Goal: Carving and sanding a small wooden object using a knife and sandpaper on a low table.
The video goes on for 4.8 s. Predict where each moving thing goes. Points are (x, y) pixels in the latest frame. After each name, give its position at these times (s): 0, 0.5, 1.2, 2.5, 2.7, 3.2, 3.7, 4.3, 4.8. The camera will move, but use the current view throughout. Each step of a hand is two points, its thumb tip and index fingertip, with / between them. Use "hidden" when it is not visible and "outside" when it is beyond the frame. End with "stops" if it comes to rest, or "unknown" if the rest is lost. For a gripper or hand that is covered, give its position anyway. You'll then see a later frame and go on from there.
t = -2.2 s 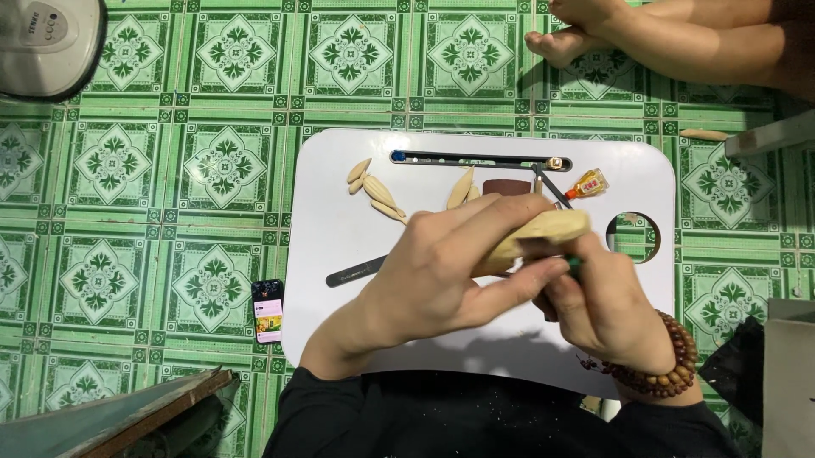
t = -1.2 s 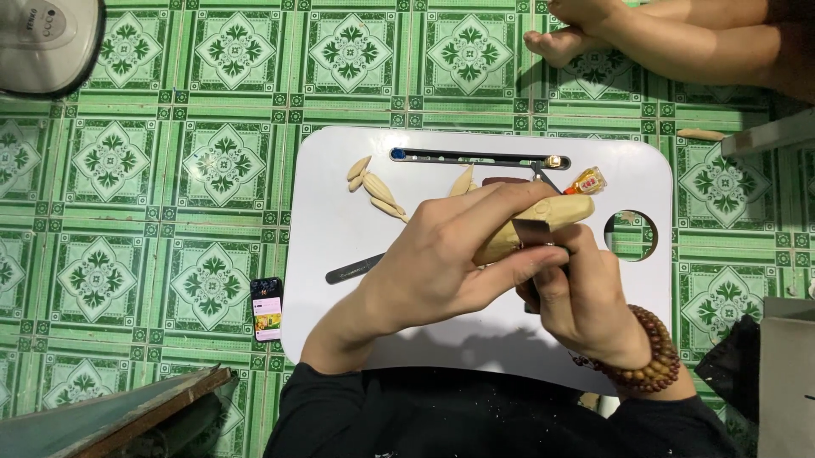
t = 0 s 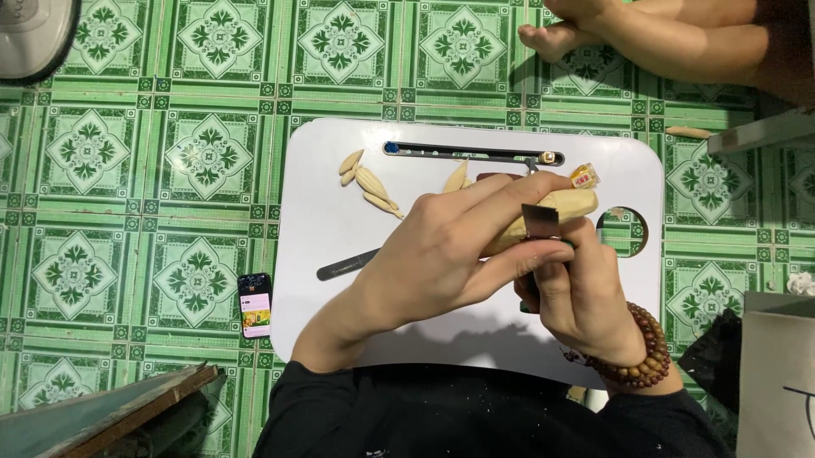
large pale wooden carving: (525, 220) (528, 230) (524, 222) (531, 222) (529, 224) (535, 223) (551, 222) (553, 224) (544, 227)
green-handled utility knife: (542, 235) (566, 246) (546, 236) (561, 236) (556, 237) (558, 240) (560, 247) (563, 251) (631, 253)
left hand: (556, 254)/(561, 177) (575, 277)/(546, 204) (560, 252)/(549, 184) (576, 265)/(544, 193) (565, 259)/(555, 181) (571, 263)/(556, 180) (577, 269)/(580, 180) (580, 267)/(575, 181) (560, 264)/(575, 185)
right hand: (541, 258)/(534, 230) (560, 267)/(566, 229) (543, 258)/(535, 223) (552, 262)/(556, 228) (550, 263)/(543, 228) (552, 263)/(559, 225) (554, 268)/(560, 228) (555, 268)/(568, 237) (643, 264)/(632, 233)

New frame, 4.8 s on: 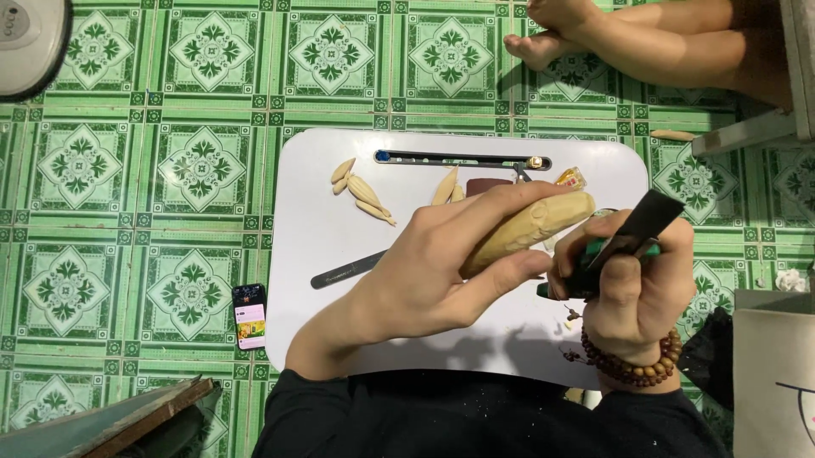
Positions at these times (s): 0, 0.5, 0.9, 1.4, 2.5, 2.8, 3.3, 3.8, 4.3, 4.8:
green-handled utility knife: (613, 252) (558, 256) (546, 242) (538, 250) (563, 253) (551, 249) (553, 249) (534, 248) (535, 256) (543, 248)
left hand: (542, 263)/(555, 187) (540, 270)/(549, 200) (553, 263)/(533, 198) (550, 265)/(538, 199) (519, 254)/(539, 169) (541, 275)/(542, 184) (554, 277)/(534, 201) (535, 263)/(536, 194) (541, 271)/(537, 202) (547, 267)/(535, 195)
right hand: (623, 262)/(613, 232) (565, 268)/(562, 234) (540, 266)/(537, 237) (535, 274)/(535, 246) (560, 272)/(563, 244) (547, 272)/(546, 245) (545, 276)/(549, 250) (527, 272)/(540, 271) (532, 275)/(533, 264) (533, 270)/(542, 261)

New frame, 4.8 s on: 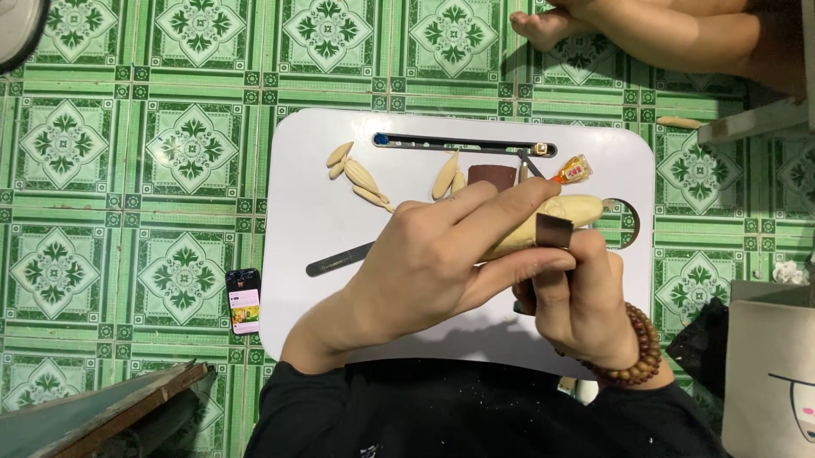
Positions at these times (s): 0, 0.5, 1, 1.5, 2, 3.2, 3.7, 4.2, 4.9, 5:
large pale wooden carving: (531, 225) (534, 224) (534, 232) (537, 227) (532, 231) (543, 228) (553, 238) (550, 237) (543, 239) (550, 240)
green-handled utility knife: (551, 242) (542, 245) (556, 250) (551, 244) (565, 244) (550, 249) (544, 259) (563, 259) (560, 260) (545, 263)
left hand: (559, 264)/(549, 186) (555, 265)/(553, 182) (566, 275)/(552, 193) (571, 271)/(561, 189) (576, 273)/(561, 206) (573, 271)/(559, 192) (585, 271)/(568, 201) (589, 279)/(552, 202) (595, 280)/(534, 215) (598, 283)/(542, 217)
right hand: (541, 264)/(549, 255) (540, 269)/(535, 249) (546, 275)/(545, 253) (546, 275)/(552, 254) (553, 273)/(557, 254) (547, 278)/(560, 262) (536, 279)/(550, 278) (545, 276)/(566, 264) (541, 276)/(560, 268) (538, 285)/(551, 278)

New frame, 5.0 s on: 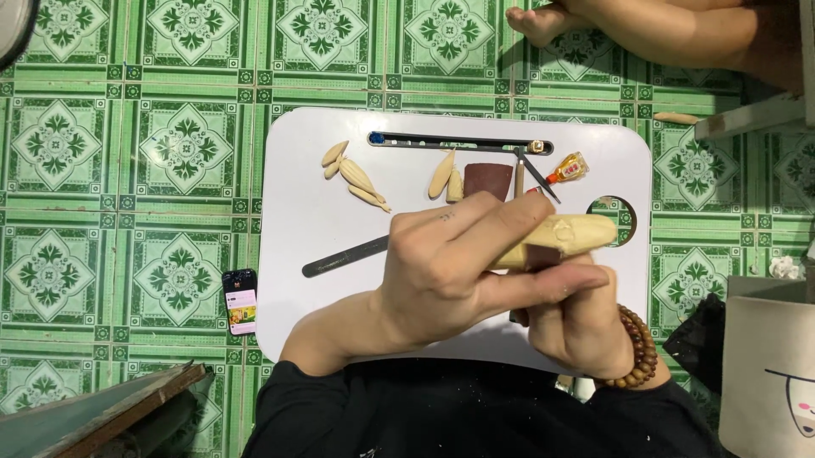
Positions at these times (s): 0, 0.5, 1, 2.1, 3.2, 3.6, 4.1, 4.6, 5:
large pale wooden carving: (548, 238) (542, 234) (540, 230) (554, 215) (546, 233) (552, 233) (545, 239) (552, 246) (540, 224)
green-handled utility knife: (542, 261) (562, 260) (536, 253) (583, 249) (548, 253) (554, 253) (543, 257) (527, 280) (606, 250)
left hand: (596, 282)/(540, 214) (600, 289)/(528, 208) (584, 275)/(539, 199) (535, 243)/(571, 177) (562, 272)/(570, 193) (567, 275)/(573, 189) (566, 277)/(568, 195) (566, 307)/(572, 203) (547, 255)/(569, 168)
right hand: (536, 283)/(549, 275) (550, 272)/(568, 275) (533, 278)/(547, 265) (583, 263)/(579, 234) (547, 277)/(544, 257) (552, 278)/(543, 252) (545, 283)/(541, 258) (550, 300)/(541, 291) (605, 267)/(574, 233)

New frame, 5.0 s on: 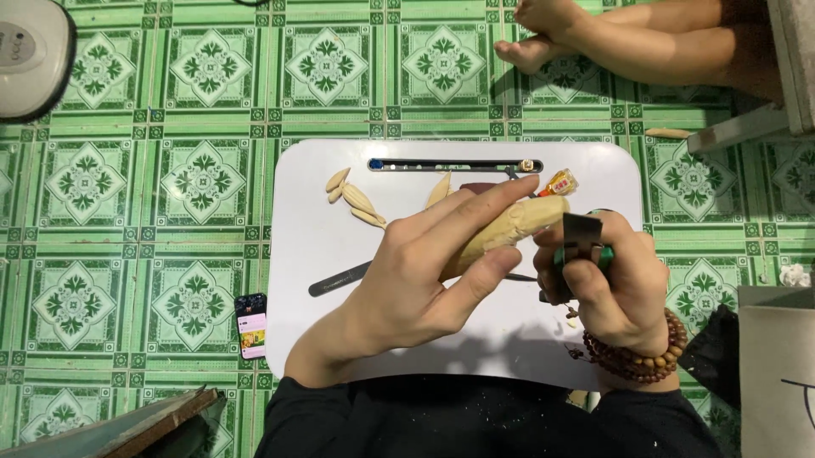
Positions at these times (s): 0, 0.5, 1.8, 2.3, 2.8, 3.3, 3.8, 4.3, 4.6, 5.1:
large pale wooden carving: (507, 228) (527, 203) (503, 215) (508, 219) (502, 226) (501, 224) (509, 215) (518, 218) (504, 225) (512, 229)
green-handled utility knife: (581, 253) (598, 259) (586, 245) (531, 250) (543, 244) (536, 247) (533, 250) (535, 248) (547, 241) (538, 262)
left hand: (514, 255)/(528, 178) (500, 257)/(520, 160) (499, 241)/(517, 179) (522, 260)/(527, 185) (530, 255)/(522, 197) (529, 255)/(511, 201) (523, 254)/(520, 175) (527, 253)/(518, 187) (533, 252)/(512, 199) (527, 274)/(525, 196)
right hand: (578, 268)/(552, 239) (545, 259)/(551, 238) (581, 271)/(560, 194) (528, 275)/(537, 211) (539, 270)/(547, 192) (541, 273)/(547, 199) (525, 278)/(538, 205) (533, 275)/(546, 207) (545, 268)/(556, 188) (532, 289)/(544, 212)

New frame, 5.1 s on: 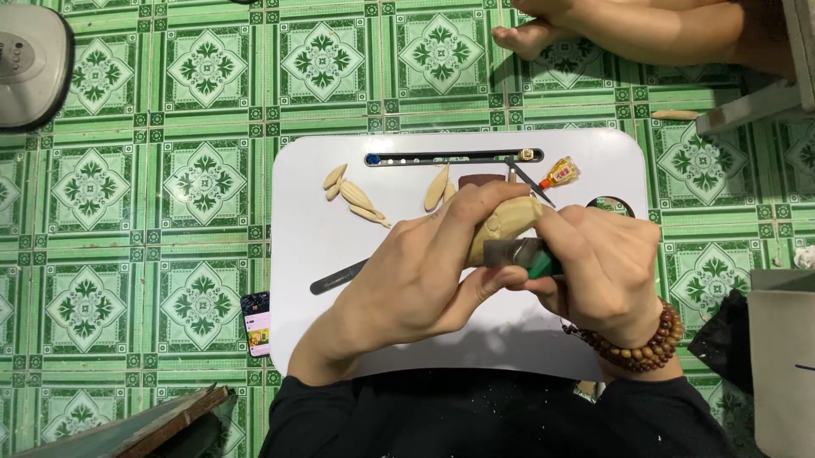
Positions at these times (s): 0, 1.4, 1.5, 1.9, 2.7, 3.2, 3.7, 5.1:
large pale wooden carving: (499, 224) (493, 233) (491, 231) (494, 234) (495, 238) (500, 238) (504, 224) (440, 217)
green-handled utility knife: (528, 257) (542, 249) (540, 248) (529, 249) (527, 255) (538, 256) (533, 247) (572, 213)
left hand: (516, 269)/(512, 189) (528, 259)/(511, 197) (524, 255)/(508, 200) (521, 256)/(507, 190) (531, 272)/(501, 210) (534, 269)/(494, 222) (528, 265)/(508, 189) (426, 224)/(487, 156)
right hand: (523, 285)/(535, 204) (540, 265)/(530, 232) (538, 265)/(530, 225) (524, 266)/(526, 264) (534, 278)/(531, 258) (533, 279)/(537, 245) (545, 274)/(550, 252) (554, 212)/(561, 143)

